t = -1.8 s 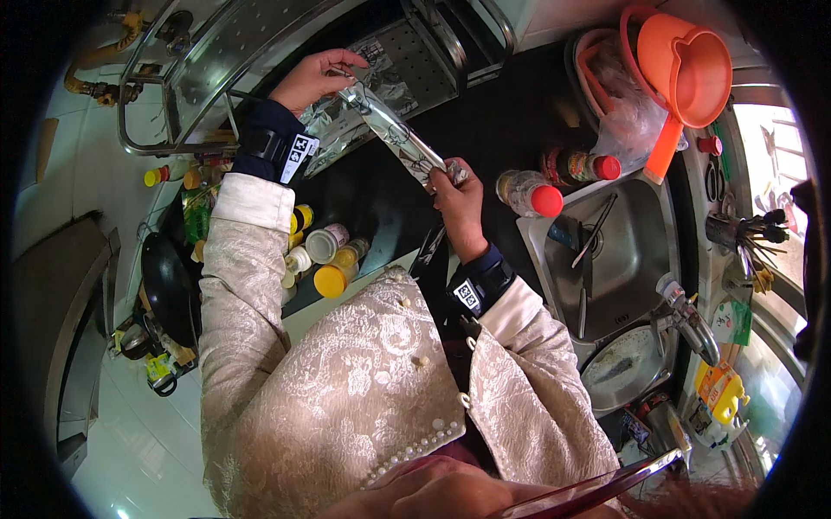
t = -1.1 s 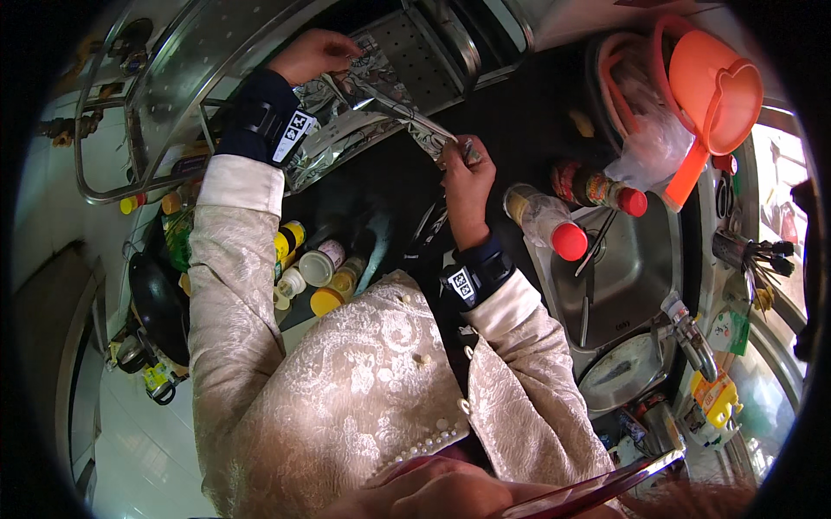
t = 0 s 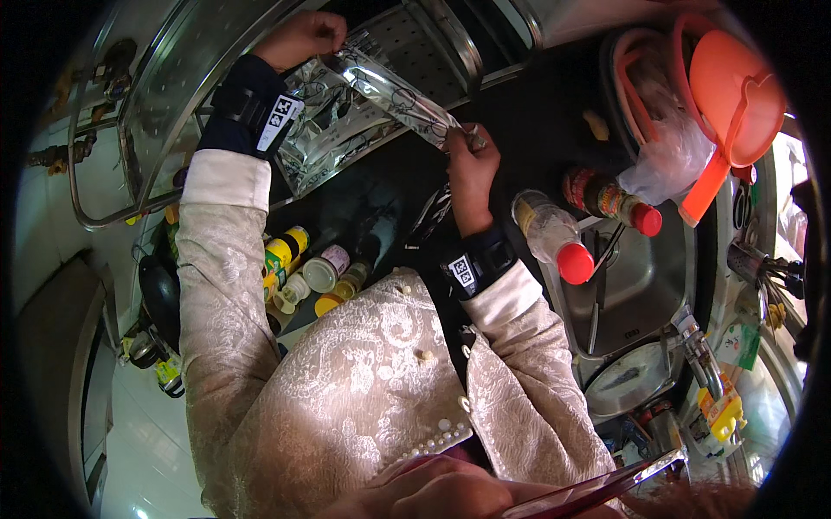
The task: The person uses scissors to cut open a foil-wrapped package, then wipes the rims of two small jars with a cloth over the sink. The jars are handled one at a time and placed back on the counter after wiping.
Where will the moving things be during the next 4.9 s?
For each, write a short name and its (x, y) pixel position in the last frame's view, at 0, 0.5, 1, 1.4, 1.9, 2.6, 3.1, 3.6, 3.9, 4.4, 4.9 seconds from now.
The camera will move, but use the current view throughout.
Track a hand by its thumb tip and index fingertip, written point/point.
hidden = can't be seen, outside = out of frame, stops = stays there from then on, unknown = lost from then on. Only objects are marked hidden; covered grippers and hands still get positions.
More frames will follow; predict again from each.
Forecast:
patterned foil strip: (400, 96) (411, 81) (417, 77) (421, 74) (423, 76) (412, 75) (415, 70) stops
left hand: (335, 44)/(335, 48) (364, 30)/(349, 28) (394, 37)/(385, 14) (392, 40)/(379, 14) (399, 38)/(385, 10) (398, 38)/(387, 13) (400, 23)/(393, 3) (406, 60)/(396, 48) (407, 73)/(396, 49) stops
right hand: (454, 127)/(449, 131) (437, 119)/(439, 122) (433, 109)/(446, 106) (431, 113)/(443, 107) (434, 109)/(452, 94) (420, 150)/(419, 115) (419, 143)/(418, 111) (411, 141)/(414, 114) (413, 136)/(417, 107) (412, 139)/(415, 112) (411, 144)/(416, 115)

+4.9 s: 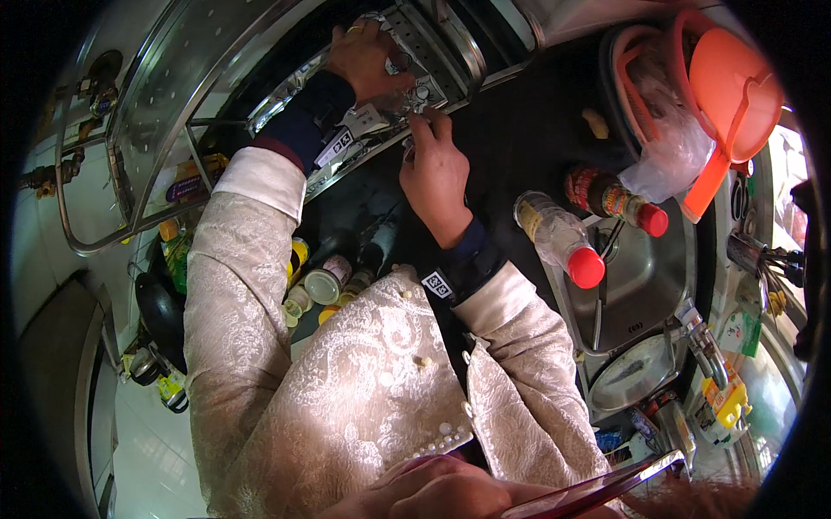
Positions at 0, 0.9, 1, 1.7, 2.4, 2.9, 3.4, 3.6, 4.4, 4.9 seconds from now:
patterned foil strip: (410, 73) (406, 90) (406, 90) hidden hidden hidden hidden hidden hidden hidden
patterned foil strip: hidden (429, 202) (428, 201) (414, 105) (422, 67) (421, 61) (415, 63) (419, 70) (415, 67) (414, 59)
left hand: (408, 80)/(394, 58) (417, 77)/(400, 49) (417, 84)/(403, 61) (359, 28)/(353, 34) (357, 7)/(361, 2) (360, 4)/(362, 2) (353, 0)/(360, 5) (355, 10)/(358, 12) (353, 1)/(354, 7) (373, 12)/outside
right hand: (410, 151)/(414, 121) (424, 160)/(426, 145) (424, 160)/(426, 142) (442, 160)/(437, 157) (445, 118)/(445, 120) (448, 122)/(459, 119) (452, 132)/(460, 122) (452, 134)/(453, 126) (441, 130)/(439, 118) (438, 121)/(440, 107)

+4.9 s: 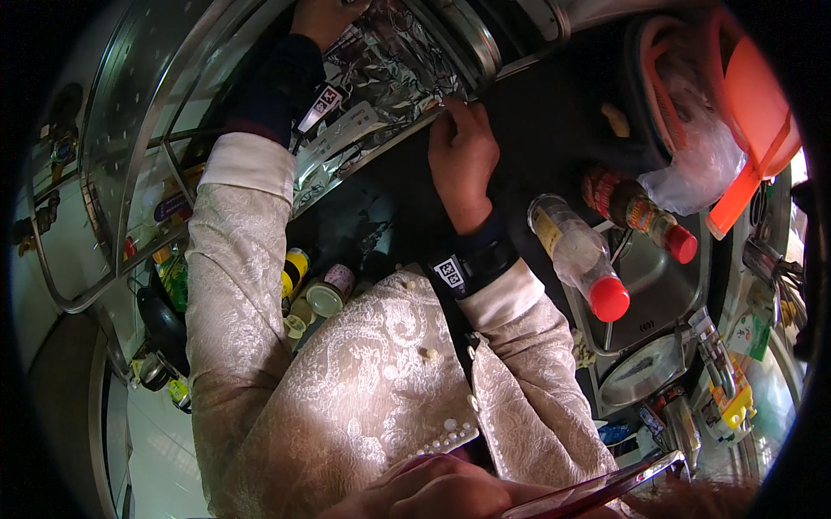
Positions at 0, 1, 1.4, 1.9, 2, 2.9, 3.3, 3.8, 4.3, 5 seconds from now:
patterned foil strip: (413, 52) (416, 78) (414, 132) (468, 216) (466, 198) (399, 79) (409, 58) (414, 47) (421, 48) (437, 70)
left hand: outside (364, 6)/outside (401, 105)/(424, 84) (430, 246)/(459, 180) (418, 234)/(438, 191) (327, 23)/(320, 19) (348, 5)/(337, 4) outside (371, 21)/outside (422, 74)/(417, 48)
right hand: (443, 118)/(445, 102) (408, 184)/(420, 156) (420, 231)/(477, 164) (480, 208)/(500, 185) (493, 200)/(507, 190) (443, 117)/(441, 121) (446, 104)/(437, 113) (446, 96)/(433, 102) (448, 93)/(436, 97) (432, 134)/(448, 101)

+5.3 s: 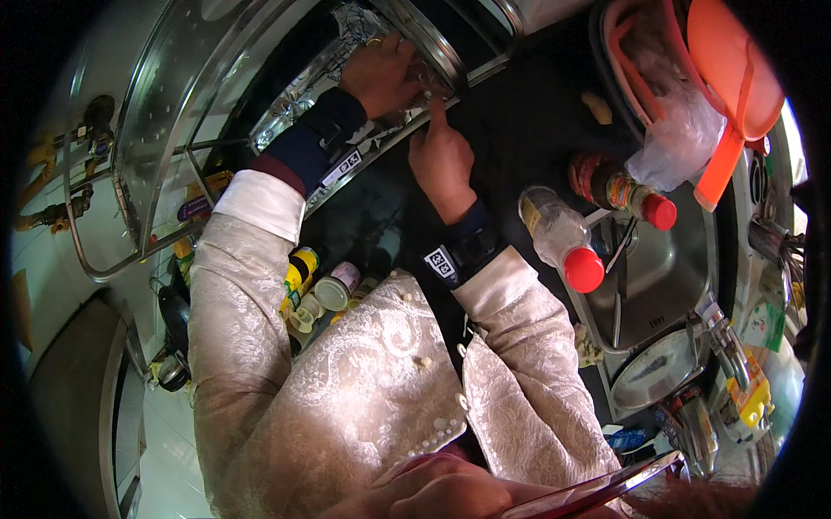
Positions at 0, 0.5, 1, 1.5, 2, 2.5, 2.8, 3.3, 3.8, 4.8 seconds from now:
patterned foil strip: (423, 71) (414, 65) (416, 64) (395, 55) stops
left hand: (415, 85)/(405, 55) (415, 84)/(396, 43) (416, 80)/(395, 40) (412, 103)/(416, 80) (392, 120)/(392, 90) (310, 389)/(298, 380) (289, 390)/(283, 385) (284, 386)/(283, 384) (285, 378)/(283, 375) (296, 362)/(295, 358)
right hand: (420, 136)/(438, 88) (422, 139)/(440, 93) (402, 172)/(422, 117) (420, 236)/(426, 191) (457, 286)/(454, 264) (502, 306)/(500, 289) (481, 293)/(479, 277) (416, 310)/(418, 295) (425, 293)/(426, 280) (407, 223)/(404, 210)

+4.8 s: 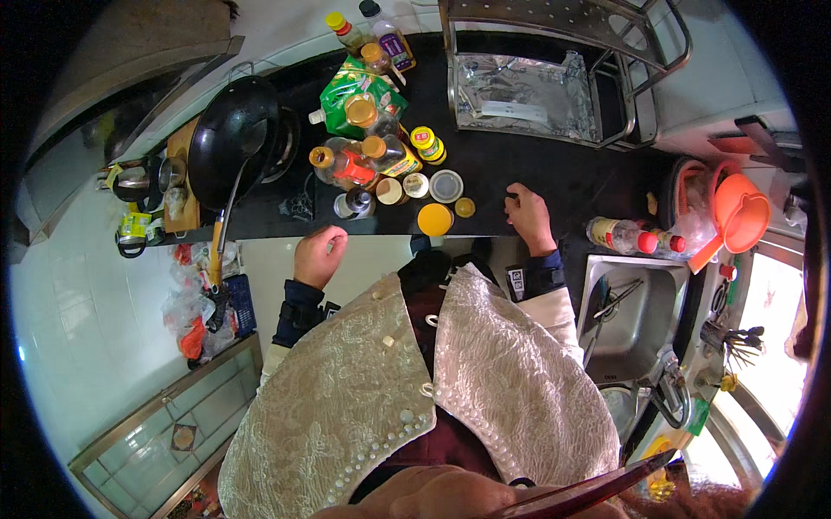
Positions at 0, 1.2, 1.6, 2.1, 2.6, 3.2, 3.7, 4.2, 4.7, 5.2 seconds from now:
small spice jar with yellow lid and green label: (465, 208) (465, 208) (465, 208) (464, 197) (482, 188) (481, 183) (493, 174) (513, 182) (497, 219) (490, 201)
left hand: (342, 237)/(342, 235) (351, 230)/(350, 226) (371, 242)/(370, 238) (381, 242)/(380, 237) (396, 236)/(395, 230) (398, 234)/(398, 226) (410, 222)/(413, 211) (495, 202)/(506, 175) (486, 238)/(497, 223) (483, 222)/(491, 206)
right hand: (506, 199)/(507, 191) (470, 217)/(476, 181) (463, 209)/(468, 170) (462, 204)/(465, 186) (478, 199)/(482, 173) (476, 194)/(484, 171) (492, 180)/(488, 162) (508, 190)/(509, 179) (554, 298)/(555, 294) (592, 305)/(608, 292)

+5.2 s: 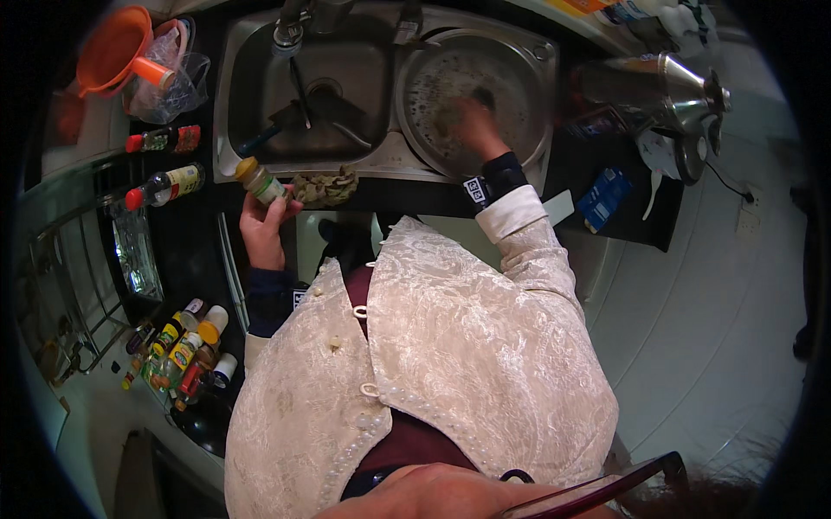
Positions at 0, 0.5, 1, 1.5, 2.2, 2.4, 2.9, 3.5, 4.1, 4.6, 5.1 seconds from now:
small spice jar with yellow lid and green label: (261, 183) (270, 174) (264, 194) (261, 180) (268, 182) (289, 171) (315, 137) (322, 138) (321, 128) (319, 117) (329, 126)
greenish patterned dishcloth: (325, 188) (325, 188) (325, 188) (380, 149) (434, 110) (438, 119) (436, 115) (426, 99) (413, 98) (354, 69) (318, 94)
left hand: (278, 198)/(273, 182) (287, 194)/(278, 174) (279, 209)/(268, 191) (274, 195)/(269, 180) (282, 200)/(275, 183) (301, 189)/(296, 173) (324, 160)/(321, 141) (332, 159)/(329, 140) (333, 149)/(327, 133) (331, 136)/(313, 116) (337, 139)/(324, 110)
right hand: (452, 125)/(450, 102) (434, 133)/(434, 127) (382, 137)/(383, 130) (410, 144)/(406, 139) (434, 126)/(431, 115) (443, 126)/(443, 121) (452, 96)/(443, 91) (433, 106)/(433, 100) (426, 90)/(431, 81) (386, 64)/(374, 58) (333, 75)/(334, 75)

